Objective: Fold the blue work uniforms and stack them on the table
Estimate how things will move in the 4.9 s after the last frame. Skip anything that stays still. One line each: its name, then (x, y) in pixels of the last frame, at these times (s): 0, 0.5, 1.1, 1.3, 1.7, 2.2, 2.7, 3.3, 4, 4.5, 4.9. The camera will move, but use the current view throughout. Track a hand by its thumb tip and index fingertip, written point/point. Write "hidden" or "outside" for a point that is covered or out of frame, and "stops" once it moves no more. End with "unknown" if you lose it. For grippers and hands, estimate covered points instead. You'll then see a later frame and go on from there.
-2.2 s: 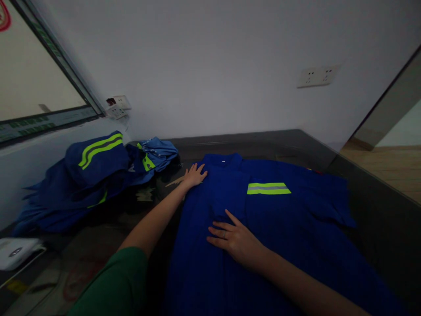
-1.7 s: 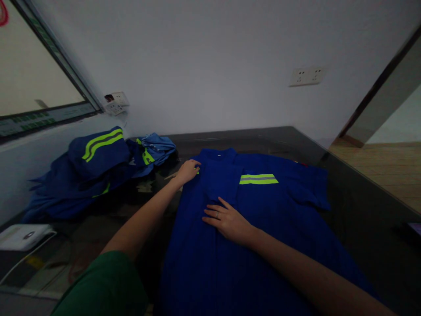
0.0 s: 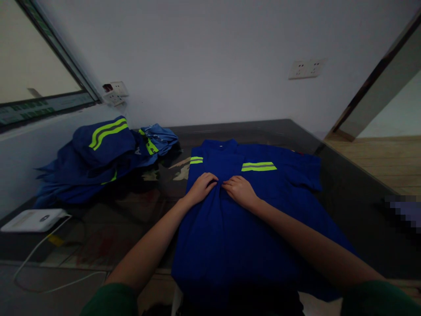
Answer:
left hand: (217, 182)/(219, 182) (218, 184)/(219, 183) (218, 184)/(213, 171) (213, 182)/(212, 173) (212, 180)/(207, 170) (215, 178)/(207, 167) (204, 171)/(206, 166) (213, 182)/(211, 170) (223, 202)/(218, 183) (226, 192)/(221, 176) (236, 177)/(231, 165)
right hand: (226, 188)/(222, 188) (226, 190)/(222, 185) (222, 181)/(221, 181) (217, 184)/(216, 181) (218, 185)/(218, 182) (223, 192)/(217, 186) (224, 193)/(217, 186) (225, 194)/(216, 190) (226, 194)/(216, 189) (230, 188)/(220, 180) (378, 289)/(365, 294)

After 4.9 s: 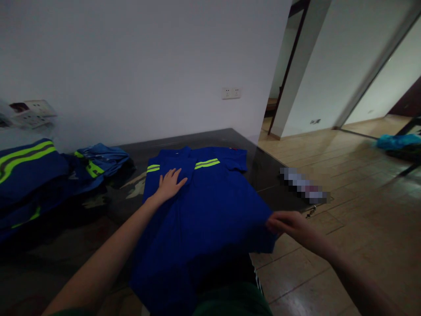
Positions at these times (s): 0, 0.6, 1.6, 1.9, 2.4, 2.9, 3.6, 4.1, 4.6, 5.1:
blue work shirt with neon stripes: (201, 211) (201, 206) (187, 209) (184, 210) (183, 208) (183, 206) (186, 213) (184, 210) (184, 200) (183, 190)
left hand: (186, 178)/(182, 170) (239, 168)/(236, 162) (172, 159)/(171, 155) (169, 174)/(170, 164) (160, 177)/(163, 167) (179, 245)/(180, 215) (182, 290)/(191, 236) (176, 210)/(178, 196) (162, 180)/(175, 170) (159, 176)/(171, 169)
right hand: (264, 220)/(264, 228) (272, 243)/(271, 231) (211, 292)/(193, 277) (214, 302)/(187, 298) (208, 315)/(184, 288) (244, 262)/(239, 248) (230, 275)/(227, 258) (241, 260)/(240, 262) (197, 143)/(196, 141) (186, 142)/(189, 145)

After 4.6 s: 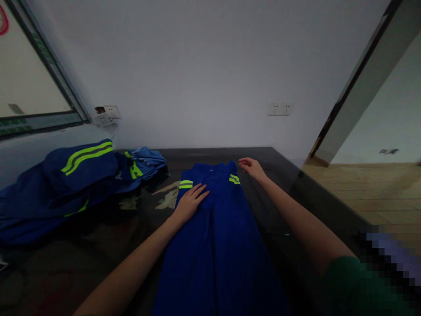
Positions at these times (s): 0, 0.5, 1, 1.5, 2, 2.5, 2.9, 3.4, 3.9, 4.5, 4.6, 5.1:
blue work shirt with neon stripes: (212, 230) (213, 215) (213, 219) (213, 222) (212, 221) (212, 220) (213, 219) (212, 221) (211, 217) (213, 217) (213, 218) (215, 224)
left hand: (194, 200)/(209, 192) (194, 198)/(207, 192) (204, 208)/(209, 202) (203, 181)/(201, 182) (189, 180)/(186, 180) (189, 186)/(190, 180) (189, 188)/(194, 183) (228, 168)/(229, 165) (236, 168)/(231, 172) (233, 168)/(235, 169) (234, 172)/(237, 173) (219, 170)/(223, 168)
right hand: (238, 165)/(236, 162) (224, 160)/(226, 162) (229, 161)/(229, 168) (225, 170)/(225, 171) (226, 166)/(226, 167) (226, 168)/(225, 168) (224, 163)/(227, 167) (238, 181)/(244, 190) (239, 200)/(243, 203) (228, 204)/(230, 192) (228, 205)/(230, 193) (232, 204)/(225, 197)

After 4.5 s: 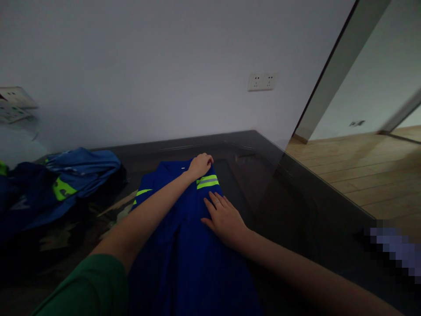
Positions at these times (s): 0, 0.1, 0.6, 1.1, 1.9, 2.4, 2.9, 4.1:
blue work shirt with neon stripes: (184, 237) (184, 238) (180, 259) (175, 293) (174, 306) (174, 302) (175, 296) (169, 312)
left hand: (209, 163)/(212, 164) (212, 168)/(215, 168) (186, 172)/(193, 167) (159, 238)/(173, 222) (168, 258)/(174, 240) (167, 258)/(172, 252) (165, 257)/(174, 250) outside
right hand: (201, 220)/(204, 199) (201, 221)/(204, 200) (205, 220)/(196, 211) (181, 241)/(176, 247) (179, 233)/(177, 231) (176, 236)/(172, 235) (176, 229)/(176, 230) (176, 228)/(170, 229)

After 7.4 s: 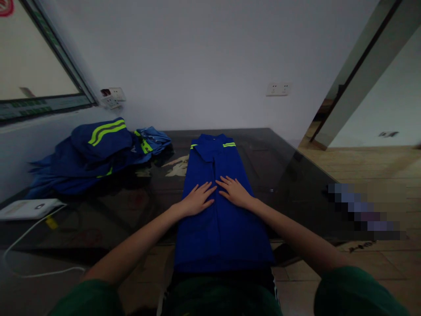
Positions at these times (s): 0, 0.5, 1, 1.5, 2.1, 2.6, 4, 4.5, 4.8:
left hand: (213, 200)/(216, 188) (202, 266)/(220, 232) (193, 257)/(216, 237) (188, 248)/(209, 235) (197, 253)/(217, 242) (203, 257)/(219, 253) (211, 172)/(209, 160) (214, 174)/(213, 163) (213, 177)/(215, 169)
right hand: (220, 192)/(216, 181) (241, 251)/(224, 234) (230, 260)/(218, 236) (222, 264)/(213, 238) (233, 251)/(223, 244) (242, 253)/(223, 248) (220, 161)/(217, 156) (217, 159)/(216, 155) (217, 168)/(214, 161)

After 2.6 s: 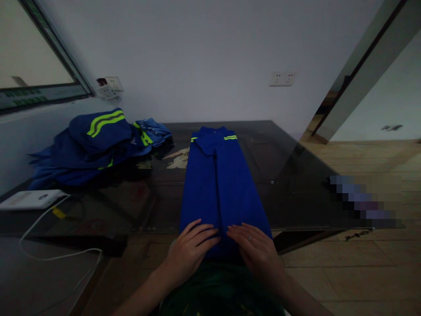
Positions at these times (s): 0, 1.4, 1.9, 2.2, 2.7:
left hand: (205, 244)/(220, 240) (212, 164)/(210, 152) (215, 166)/(214, 155) (214, 168)/(216, 160) (178, 247)/(199, 229)
right hand: (243, 240)/(225, 235) (221, 153)/(218, 148) (218, 151)/(217, 147) (218, 160)/(215, 154) (286, 230)/(268, 217)

